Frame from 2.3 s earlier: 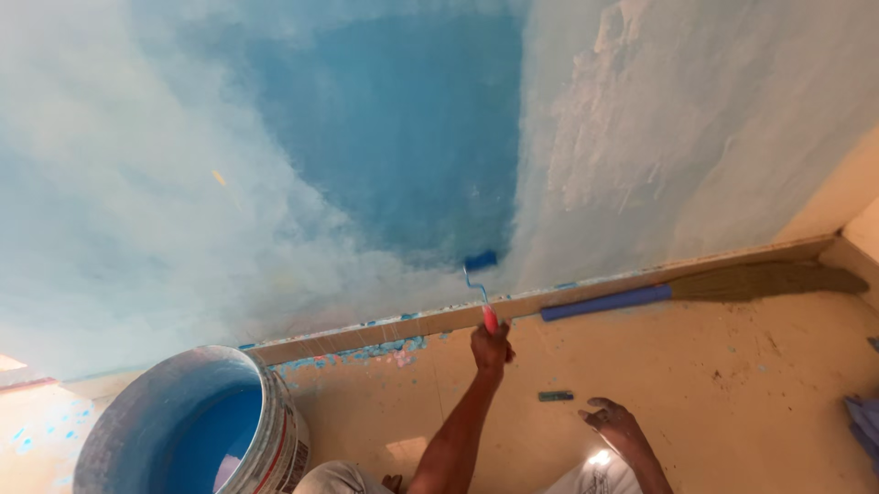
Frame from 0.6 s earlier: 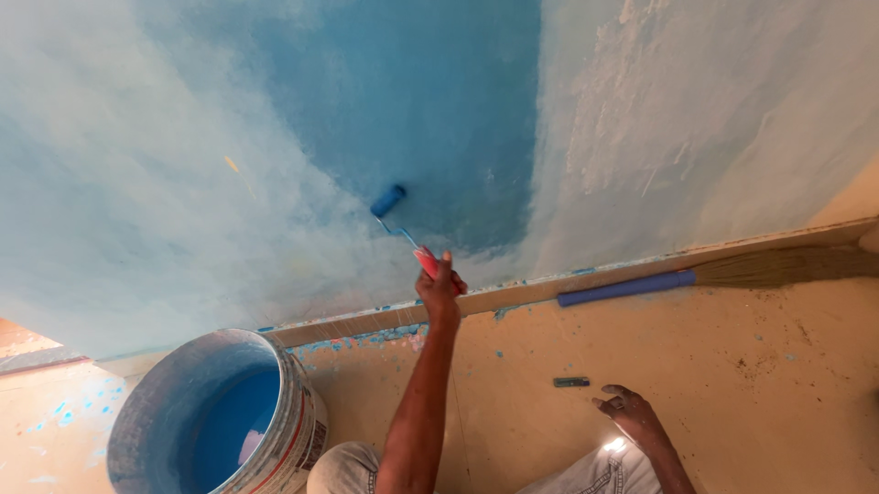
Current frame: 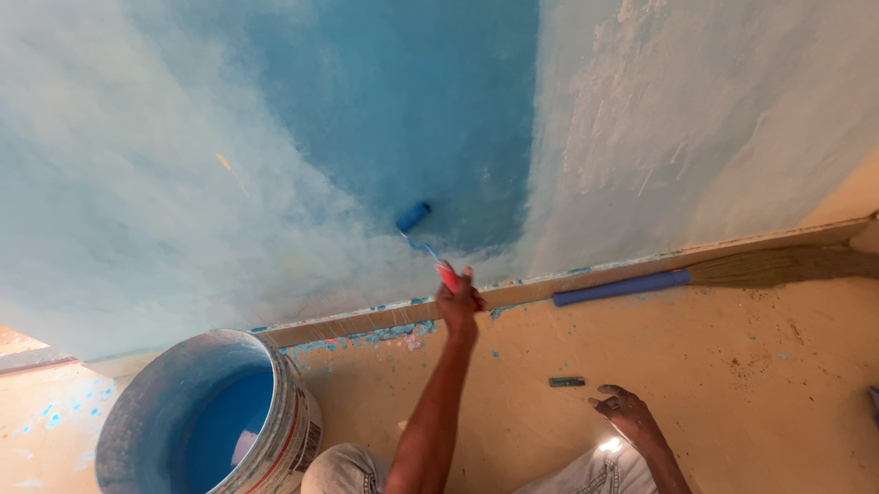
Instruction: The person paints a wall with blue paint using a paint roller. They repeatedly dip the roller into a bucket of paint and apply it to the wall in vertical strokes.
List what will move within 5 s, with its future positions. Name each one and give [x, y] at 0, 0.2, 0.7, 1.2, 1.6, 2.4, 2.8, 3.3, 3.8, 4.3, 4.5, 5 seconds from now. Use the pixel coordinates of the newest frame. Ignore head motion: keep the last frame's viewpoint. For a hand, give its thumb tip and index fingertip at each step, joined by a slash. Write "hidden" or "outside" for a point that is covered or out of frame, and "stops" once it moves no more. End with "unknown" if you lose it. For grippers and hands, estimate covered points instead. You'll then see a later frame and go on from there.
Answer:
small blue paint roller with red handle: [427, 248] [473, 267] [386, 229] [319, 145] [394, 225] [398, 166] [459, 255] [489, 252] [484, 125] [483, 126] [483, 110] [429, 127]
left hand: [468, 270]/[466, 284] [508, 290]/[507, 302] [428, 251]/[429, 266] [370, 189]/[371, 205] [426, 255]/[424, 265] [430, 212]/[423, 223] [476, 308]/[465, 302] [479, 374]/[455, 330] [482, 407]/[476, 370] [491, 433]/[489, 402] stops
right hand: [589, 400]/[601, 389] [591, 400]/[601, 389] [586, 398]/[599, 388] [587, 398]/[598, 385] [585, 395]/[599, 383] [556, 361]/[567, 338] [462, 315]/[463, 308] [486, 298]/[481, 300] [482, 173]/[480, 186] [484, 174]/[485, 185] [487, 161]/[490, 164] [464, 169]/[486, 167]

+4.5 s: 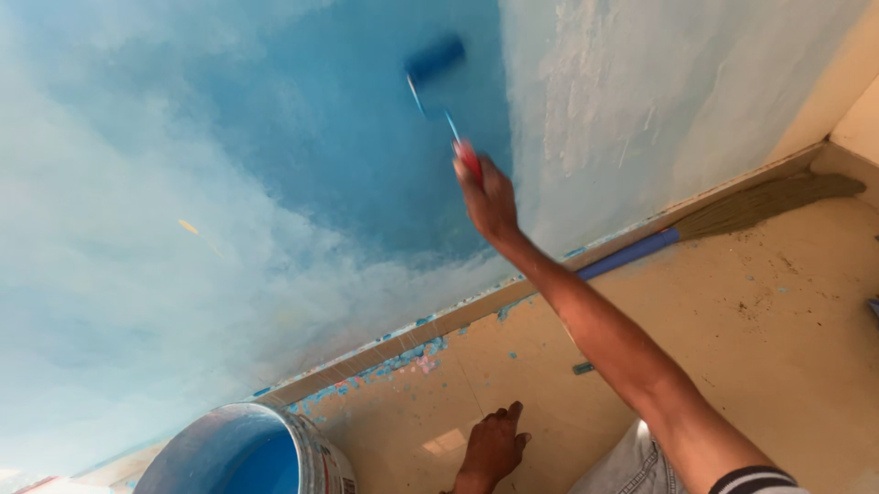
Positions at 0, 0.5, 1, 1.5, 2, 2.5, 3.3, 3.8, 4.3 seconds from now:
small blue paint roller with red handle: [446, 115] [396, 144] [469, 206] [448, 223] [441, 218] [431, 157] [460, 150] [480, 135] [455, 137]
right hand: [462, 166]/[464, 168] [442, 179]/[462, 172] [486, 236]/[498, 234] [454, 257]/[462, 264] [441, 252]/[441, 262] [437, 208]/[433, 210] [486, 183]/[498, 178] [505, 162]/[525, 156] [477, 171]/[491, 180]

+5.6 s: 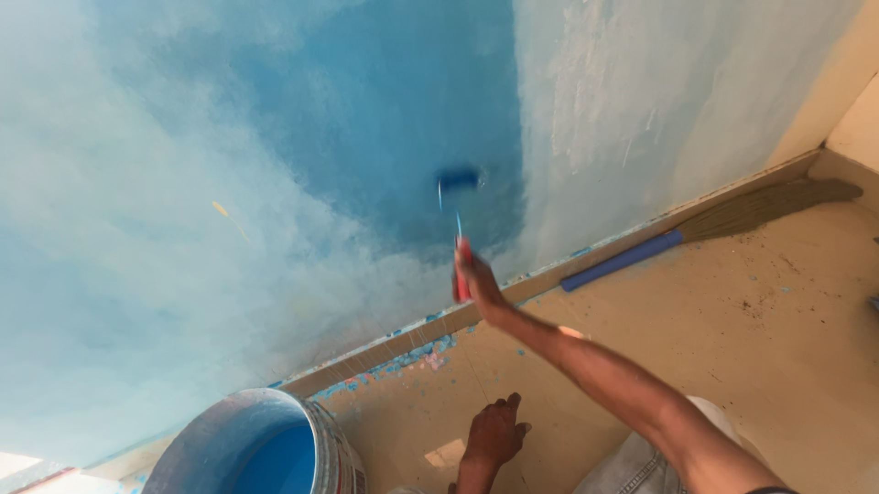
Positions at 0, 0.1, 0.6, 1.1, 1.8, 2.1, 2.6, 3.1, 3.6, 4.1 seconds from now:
small blue paint roller with red handle: [457, 214] [459, 234] [488, 202] [495, 155] [506, 244] [502, 223] [506, 234] [504, 226] [504, 243] [500, 231]
right hand: [459, 249]/[453, 266] [461, 261]/[458, 277] [491, 238]/[485, 245] [504, 198]/[495, 204] [512, 273]/[511, 286] [509, 256]/[512, 269] [513, 263]/[515, 277] [514, 260]/[515, 275] [510, 266]/[510, 285] [507, 264]/[506, 284]

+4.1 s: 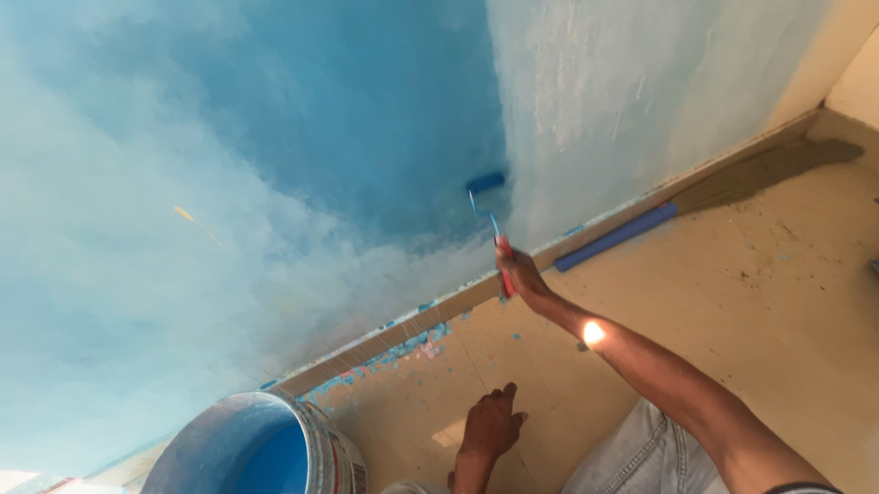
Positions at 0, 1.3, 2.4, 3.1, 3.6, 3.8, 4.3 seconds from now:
small blue paint roller with red handle: [490, 214] [482, 178] [491, 155] [471, 110] [467, 85] [445, 26] [463, 74]
right hand: [499, 247]/[499, 267] [494, 215]/[500, 232] [497, 192]/[500, 211] [479, 144]/[479, 163] [478, 128]/[482, 153] [462, 87]/[469, 114] [470, 117]/[474, 142]

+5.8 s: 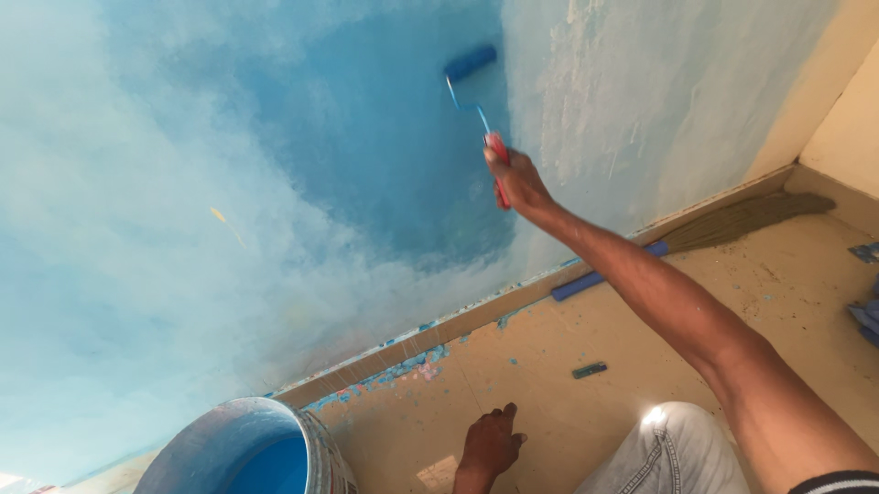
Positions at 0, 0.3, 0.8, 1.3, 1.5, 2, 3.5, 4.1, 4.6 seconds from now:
small blue paint roller with red handle: [479, 108] [470, 83] [461, 69] [466, 56] [395, 49] [386, 67] [423, 82] [429, 101] [389, 119]
right hand: [485, 146]/[489, 172] [478, 126]/[482, 153] [467, 121]/[468, 149] [503, 90]/[523, 82] [443, 82]/[467, 65] [432, 93]/[457, 77] [469, 103]/[496, 85] [474, 122]/[501, 102] [433, 139]/[460, 122]

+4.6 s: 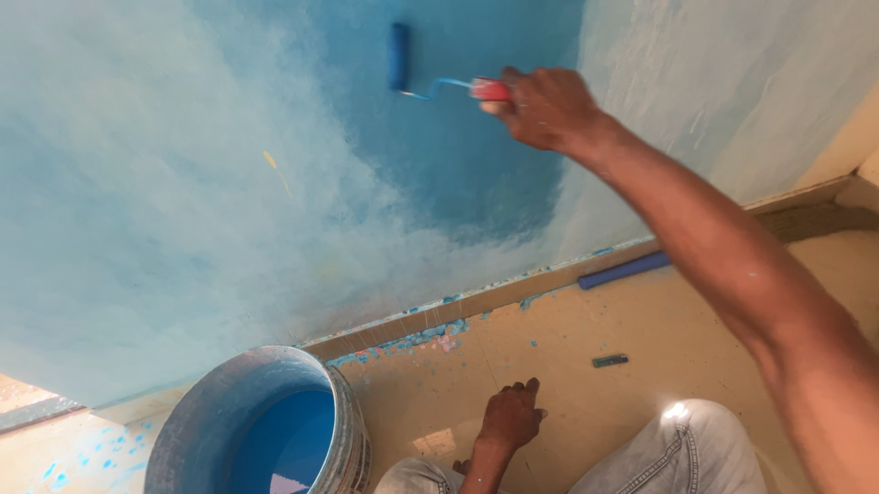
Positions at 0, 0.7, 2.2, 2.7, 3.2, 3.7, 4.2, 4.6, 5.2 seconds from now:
small blue paint roller with red handle: [441, 81] [474, 90] [557, 92] [462, 140] [547, 135] [552, 150] [483, 179] [574, 166] [565, 182]
right hand: [485, 107]/[514, 91] [517, 114]/[545, 96] [600, 117]/[628, 103] [508, 157]/[528, 140] [587, 154]/[610, 138] [589, 171]/[611, 157] [525, 195]/[544, 180] [608, 187]/[628, 174] [599, 201]/[617, 188]

